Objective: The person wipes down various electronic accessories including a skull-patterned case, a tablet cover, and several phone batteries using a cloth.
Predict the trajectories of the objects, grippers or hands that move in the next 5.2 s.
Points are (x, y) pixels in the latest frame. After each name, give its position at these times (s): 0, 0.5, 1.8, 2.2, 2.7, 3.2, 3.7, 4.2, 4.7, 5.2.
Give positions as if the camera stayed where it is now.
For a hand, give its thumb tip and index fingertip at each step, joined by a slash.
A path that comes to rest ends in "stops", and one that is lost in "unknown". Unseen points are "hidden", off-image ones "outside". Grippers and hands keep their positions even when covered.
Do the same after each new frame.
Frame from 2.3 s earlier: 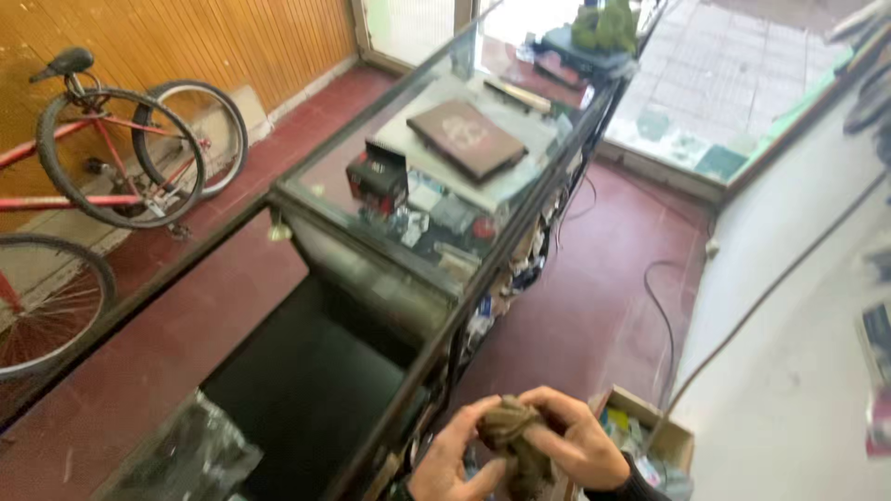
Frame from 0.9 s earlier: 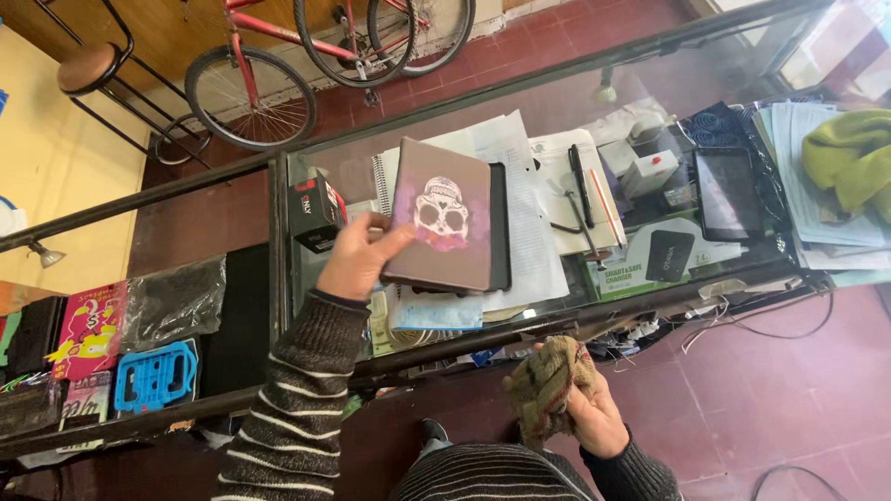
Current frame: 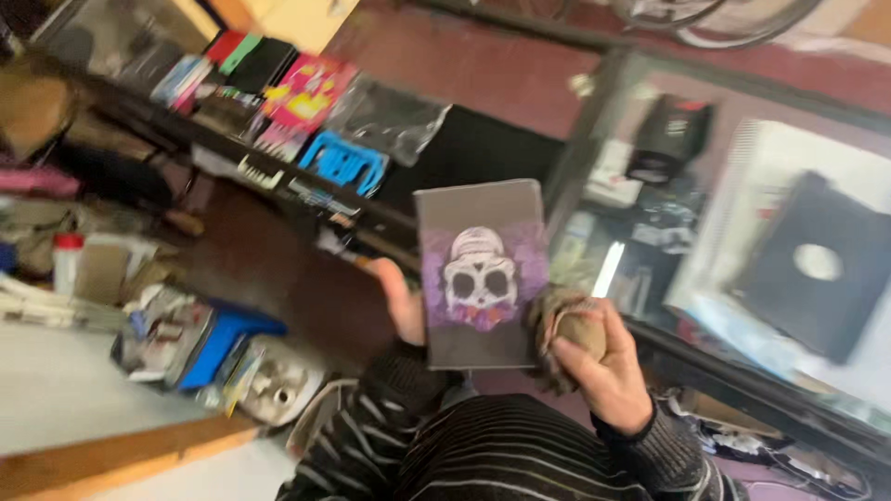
olive-brown cleaning cloth: (564, 334) (417, 311) (482, 308) (387, 292) (190, 318) (197, 333) (211, 338) (250, 320) (258, 348) (242, 369)
skull-patterned tablet case: (482, 274) (336, 264) (297, 314) (272, 333) (256, 303) (256, 312) (253, 323) (254, 316) (238, 305) (243, 303)
left hand: (379, 261)/(479, 220) (284, 269)/(332, 242) (206, 375)/(243, 326) (198, 371)/(239, 322) (190, 309)/(237, 263) (198, 310)/(246, 264) (188, 319)/(240, 272) (190, 320)/(243, 275) (180, 299)/(234, 256) (181, 314)/(234, 268)
right hand: (556, 343)/(566, 318) (414, 331)/(420, 294) (487, 335)/(473, 289) (394, 297)/(398, 298) (211, 342)/(181, 333) (210, 370)/(184, 352) (227, 358)/(199, 370) (263, 331)/(246, 329) (279, 356)/(259, 355) (255, 381)/(236, 368)

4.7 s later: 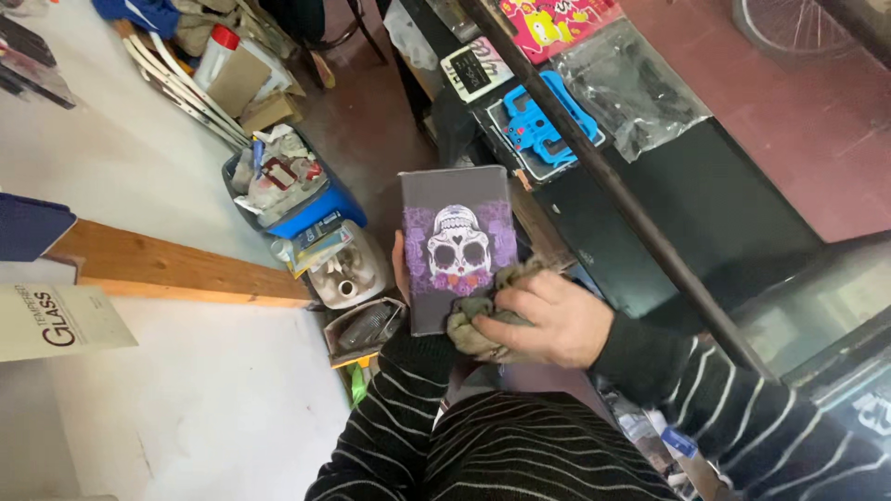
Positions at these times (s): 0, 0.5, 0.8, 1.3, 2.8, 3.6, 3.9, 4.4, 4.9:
olive-brown cleaning cloth: (484, 323) (444, 325) (488, 320) (498, 327) (514, 340) (531, 336) (525, 347) (568, 328) (562, 327)
skull-patterned tablet case: (459, 250) (469, 253) (468, 240) (467, 241) (460, 246) (489, 261) (479, 257) (504, 244) (500, 244)
left hand: (414, 216)/(478, 195) (411, 234)/(474, 209) (426, 229)/(491, 204) (443, 231)/(469, 222) (413, 217)/(422, 216) (474, 266)/(459, 243) (443, 264)/(447, 254) (439, 251)/(442, 231) (453, 244)/(460, 240)
right hand: (512, 351)/(476, 327) (455, 347)/(437, 319) (501, 317)/(478, 288) (489, 376)/(473, 332) (499, 296)/(511, 271) (497, 292)/(524, 233) (527, 278)/(512, 239) (564, 276)/(546, 263) (559, 263)/(545, 251)

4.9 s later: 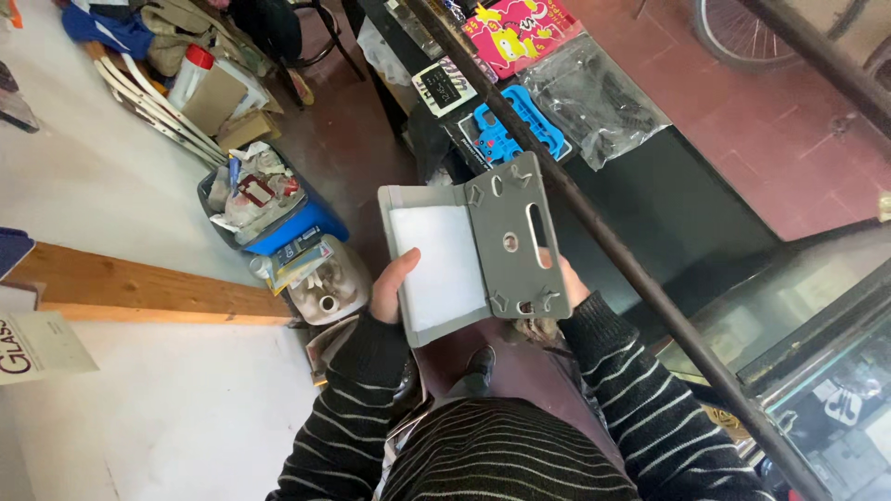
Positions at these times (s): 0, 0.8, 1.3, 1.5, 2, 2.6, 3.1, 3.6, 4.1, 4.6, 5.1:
olive-brown cleaning cloth: (539, 331) (525, 348) (558, 266) (546, 309) (563, 360) (563, 318) (495, 231) (483, 188) hidden hidden hidden
skull-patterned tablet case: (473, 250) (453, 233) (482, 226) (491, 224) (533, 242) (519, 211) (500, 161) (492, 117) (498, 111) (508, 84) (524, 141)
left hand: (423, 252)/(432, 248) (419, 240)/(432, 213) (463, 248)/(460, 237) (472, 247)/(468, 231) (523, 264)/(521, 254) (499, 194)/(505, 181) (479, 133)/(491, 133) (446, 118)/(463, 117) (440, 98)/(450, 103) (417, 98)/(407, 97) (442, 94)/(443, 101)
right hand: (533, 268)/(520, 257) (497, 299)/(479, 287) (507, 294)/(509, 256) (521, 313)/(550, 273) (567, 305)/(561, 307) (566, 265)/(560, 260) (503, 203)/(504, 203) (499, 163)/(483, 169) (494, 155)/(489, 156) (482, 108)/(478, 110) (490, 163)/(491, 168)

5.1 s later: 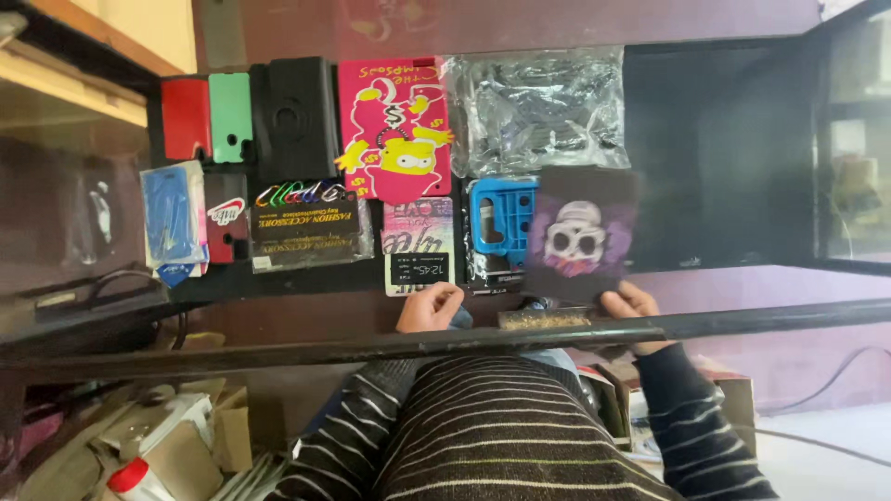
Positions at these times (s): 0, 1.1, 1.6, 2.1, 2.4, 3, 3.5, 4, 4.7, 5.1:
olive-brown cleaning cloth: hidden (603, 277) (652, 276) (653, 272) (653, 271) (658, 269) (687, 333) (795, 364) outside outside
skull-patterned tablet case: (581, 237) (437, 276) (470, 260) (487, 235) (486, 230) (494, 228) (498, 220) stops
blue tablet case in plastic packaging: (508, 225) (529, 225) (583, 224) (589, 218) (591, 217) (604, 206) stops
left hand: (463, 293)/(462, 292) (416, 299)/(410, 281) (455, 271)/(445, 257) (497, 281)/(469, 238) (488, 286)/(483, 247) (510, 301)/(490, 247) (567, 359)/(570, 351) (805, 370)/(805, 346) outside outside
right hand: (598, 298)/(596, 295) (600, 243)/(602, 245) (652, 245)/(653, 247) (656, 242)/(657, 242) (658, 242)/(658, 241) (669, 238)/(668, 243) (713, 329)/(703, 314) (833, 355)/(806, 339) outside outside

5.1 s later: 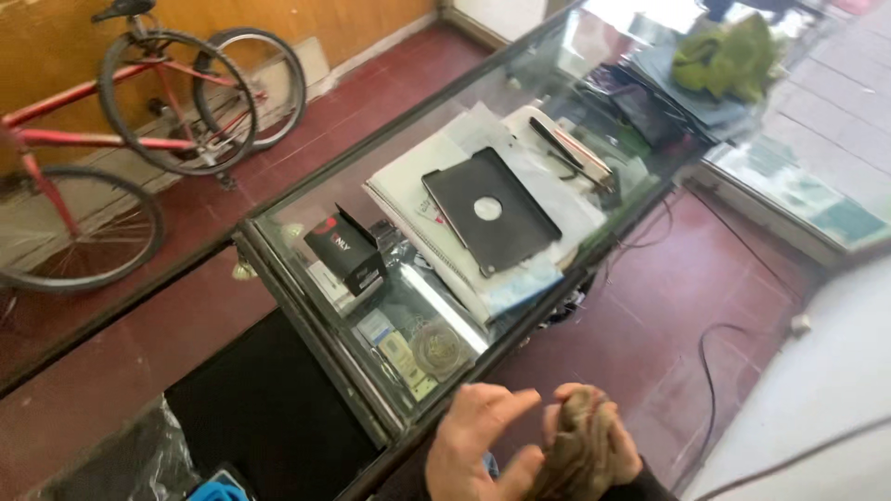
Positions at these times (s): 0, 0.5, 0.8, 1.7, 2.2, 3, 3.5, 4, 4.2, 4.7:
olive-brown cleaning cloth: (578, 448) (621, 355) (679, 315) outside outside outside outside outside outside outside
black tablet cover with round hole: (489, 209) (491, 207) (496, 205) (398, 500) outside outside outside outside outside outside
left hand: (537, 443)/(532, 391) (470, 235)/(451, 255) (457, 224)/(453, 240) outside outside outside outside outside outside outside
right hand: (568, 391)/(561, 398) (633, 313)/(586, 338) (687, 278)/(639, 305) outside outside outside outside outside outside outside

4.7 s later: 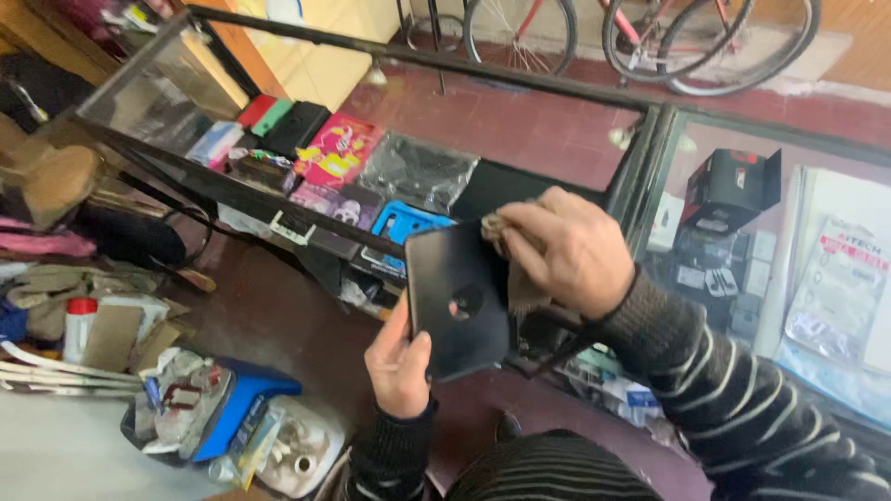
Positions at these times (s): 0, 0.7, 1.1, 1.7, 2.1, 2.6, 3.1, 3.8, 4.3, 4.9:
olive-brown cleaning cloth: (508, 250) (451, 348) (420, 325) (441, 335) (447, 236) (423, 348) (416, 288) (438, 265) (461, 274) (500, 280)
black tablet cover with round hole: (461, 302) (445, 258) (449, 266) (419, 281) (428, 291) (414, 267) (452, 327) (456, 319) (444, 313) (445, 312)
left hand: (427, 331)/(412, 289) (429, 295)/(405, 255) (373, 314)/(402, 270) (374, 311)/(373, 279) (381, 315)/(390, 279) (363, 300)/(372, 264) (407, 327)/(404, 295) (423, 328)/(417, 297) (421, 335)/(417, 295) (408, 342)/(431, 311)
right hand: (505, 234)/(499, 228) (447, 346)/(441, 338) (410, 321)/(406, 313) (444, 345)/(441, 334) (441, 227)/(444, 221) (426, 350)/(419, 342) (396, 257)/(400, 251) (421, 241)/(460, 255) (430, 251)/(463, 264) (469, 241)/(501, 256)

